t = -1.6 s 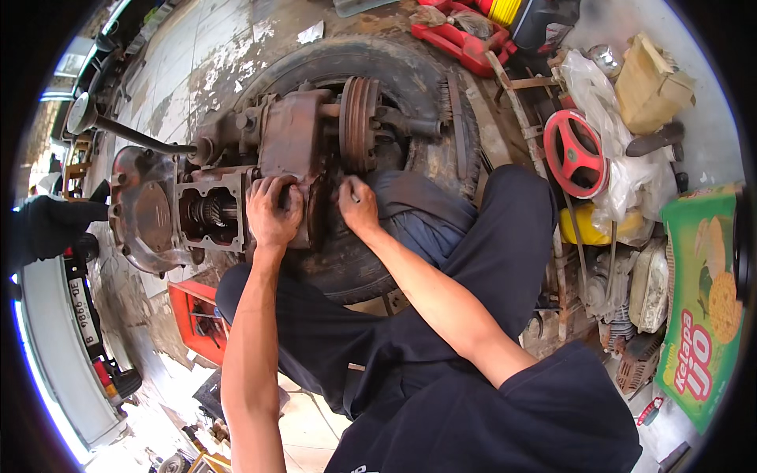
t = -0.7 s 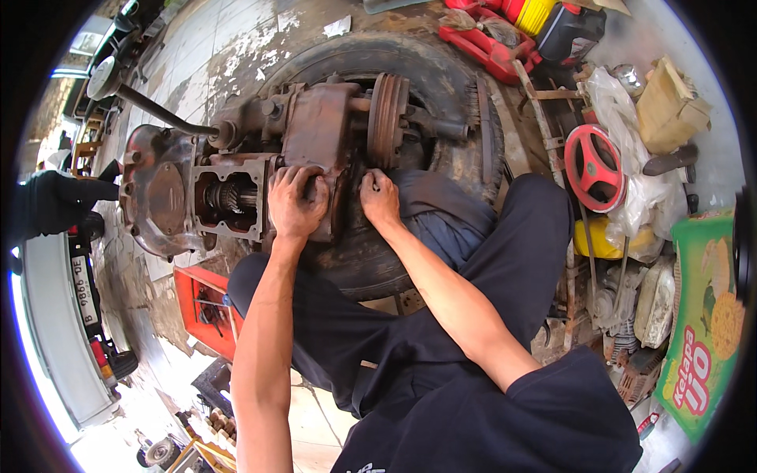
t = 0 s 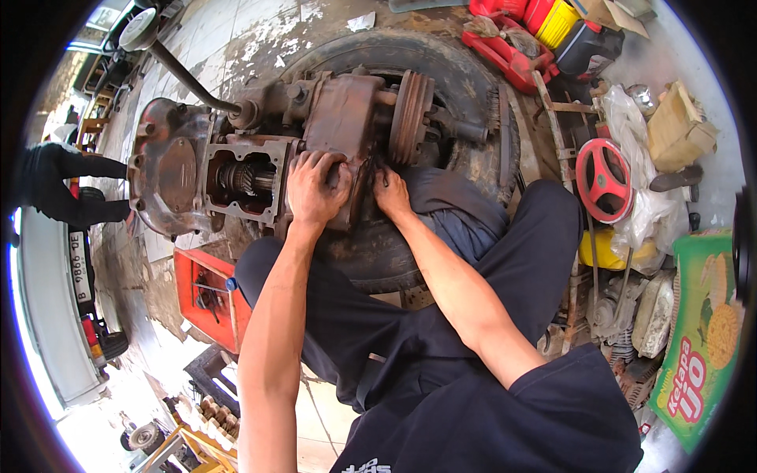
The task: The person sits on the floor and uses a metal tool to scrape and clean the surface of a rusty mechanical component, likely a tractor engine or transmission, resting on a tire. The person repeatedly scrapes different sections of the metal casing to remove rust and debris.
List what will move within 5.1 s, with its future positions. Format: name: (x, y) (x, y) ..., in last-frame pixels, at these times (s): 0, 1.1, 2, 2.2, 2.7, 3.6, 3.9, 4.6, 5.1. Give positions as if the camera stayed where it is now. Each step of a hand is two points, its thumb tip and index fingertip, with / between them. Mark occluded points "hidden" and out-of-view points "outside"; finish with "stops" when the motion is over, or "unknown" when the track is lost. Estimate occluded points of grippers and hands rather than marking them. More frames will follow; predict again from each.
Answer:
thin metal scraper tool: (384, 177) (385, 175) (379, 178) (402, 166) (401, 165) (399, 164) (400, 156) (389, 163) (396, 147)
right hand: (378, 172)/(379, 163) (377, 166)/(382, 148) (377, 163)/(378, 144) (387, 160)/(387, 145) (392, 155)/(382, 158) (401, 153)/(387, 148) (398, 143)/(384, 140) (391, 155)/(379, 154) (391, 134)/(390, 125)

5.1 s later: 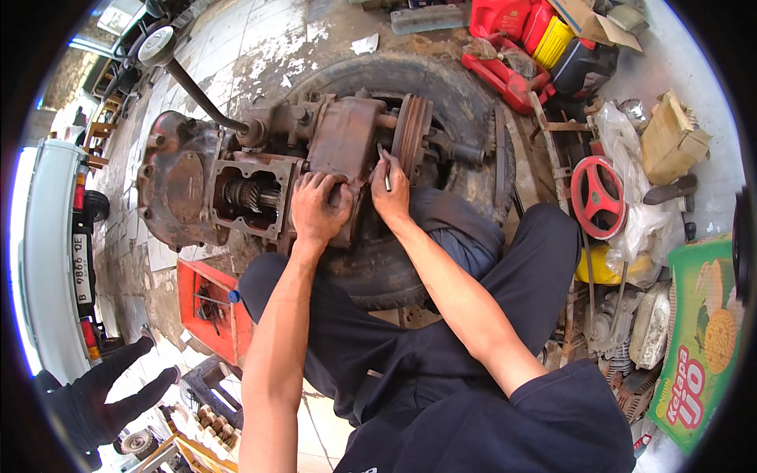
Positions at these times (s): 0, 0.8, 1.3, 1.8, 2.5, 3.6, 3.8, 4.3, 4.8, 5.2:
thin metal scraper tool: (384, 171) (378, 148) (385, 175) (404, 153) (383, 194) (388, 186) (403, 193) (413, 183) (391, 192) (389, 205)
left hand: (339, 189)/(338, 183) (335, 191)/(334, 185) (339, 190)/(337, 184) (338, 187)/(337, 182) (331, 189)/(332, 183) (327, 191)/(328, 185) (326, 187)/(325, 176) (257, 181)/(274, 185) (328, 178)/(312, 164) (325, 183)/(317, 173)
right hand: (379, 160)/(378, 151) (375, 122)/(373, 143) (385, 162)/(378, 169) (395, 152)/(384, 158) (382, 178)/(370, 186) (392, 177)/(377, 176) (400, 179)/(387, 181) (410, 171)/(397, 173) (389, 179)/(379, 179) (382, 195)/(375, 187)

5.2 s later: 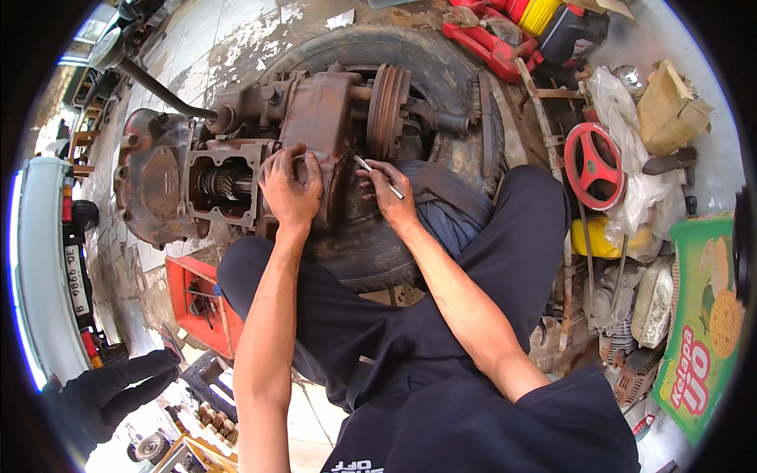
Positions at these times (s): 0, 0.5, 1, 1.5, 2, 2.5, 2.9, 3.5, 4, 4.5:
thin metal scraper tool: (380, 177) (369, 148) (371, 147) (370, 144) (368, 137) (376, 154) (385, 150) (375, 173) (365, 170) (376, 173)
right hand: (371, 166)/(364, 159) (360, 141)/(357, 140) (360, 139)/(356, 137) (360, 138)/(356, 135) (362, 124)/(360, 123) (371, 138)/(357, 140) (373, 142)/(361, 139) (362, 167)/(362, 165) (351, 174)/(357, 172) (368, 159)/(362, 160)

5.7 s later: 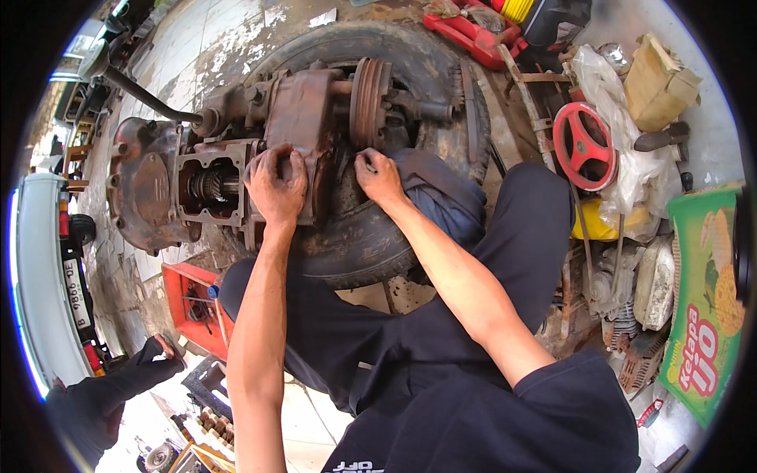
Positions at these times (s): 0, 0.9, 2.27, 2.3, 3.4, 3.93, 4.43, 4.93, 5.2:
left hand: (296, 154)/(289, 148) (313, 174)/(302, 150) (307, 176)/(301, 158) (307, 176)/(301, 159) (312, 174)/(303, 158) stops
right hand: (353, 157)/(353, 152) (352, 145)/(352, 149) (360, 144)/(350, 152) (359, 143)/(351, 150) (344, 159)/(343, 160) (352, 147)/(350, 150) (352, 150)/(350, 154) (352, 147)/(343, 155) (355, 143)/(346, 152)

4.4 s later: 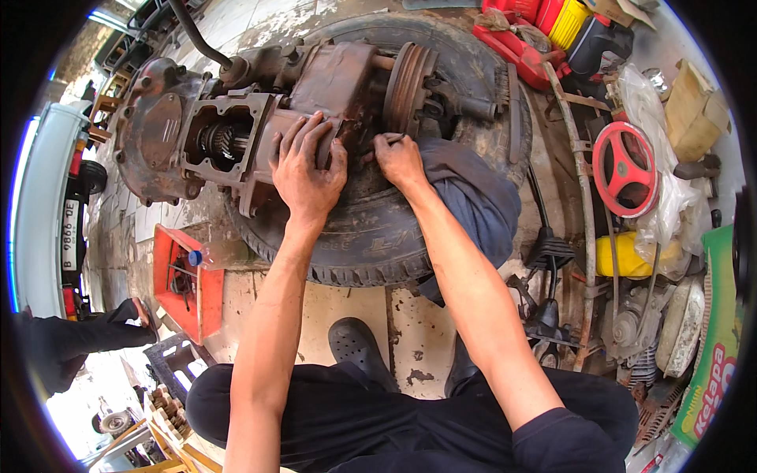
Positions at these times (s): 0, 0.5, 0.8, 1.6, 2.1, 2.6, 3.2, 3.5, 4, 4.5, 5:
thin metal scraper tool: (390, 142) (391, 141) (388, 141) (402, 133) (403, 132) (401, 133) (386, 134) (384, 135) (375, 148) (378, 145) (382, 136)
right hand: (380, 135)/(377, 142) (380, 133)/(369, 141) (384, 130)/(372, 139) (384, 131)/(370, 141) (386, 127)/(372, 136) (390, 128)/(379, 132) (375, 128)/(383, 116) (373, 133)/(381, 115) (370, 144)/(379, 125) (373, 141)/(383, 117) (377, 137)/(383, 116)

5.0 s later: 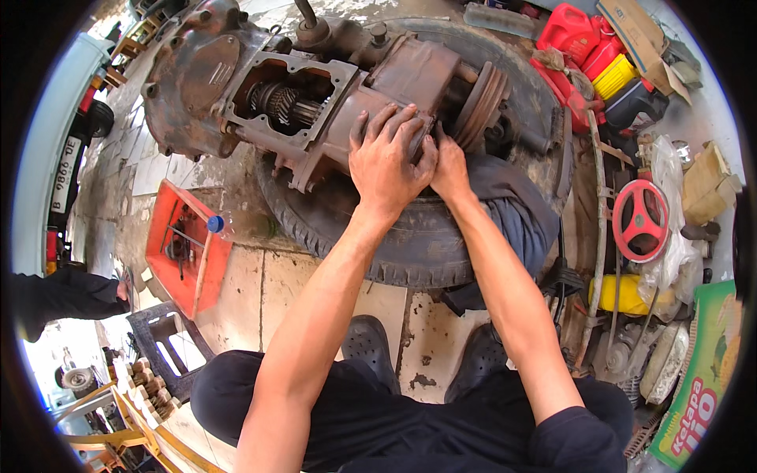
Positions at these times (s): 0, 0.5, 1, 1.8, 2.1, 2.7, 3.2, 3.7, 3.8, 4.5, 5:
thin metal scraper tool: (435, 142) (436, 140) (452, 146) (449, 148) (457, 128) (441, 146) (452, 134) (439, 146) (437, 148) (444, 140) (453, 127)
right hand: (432, 142)/(440, 123) (430, 140)/(438, 123) (443, 133)/(442, 124) (439, 135)/(437, 127) (454, 119)/(456, 103) (437, 134)/(438, 121) (448, 125)/(451, 109) (434, 139)/(439, 120) (432, 142)/(435, 124) (438, 129)/(442, 124) (463, 129)/(455, 120)

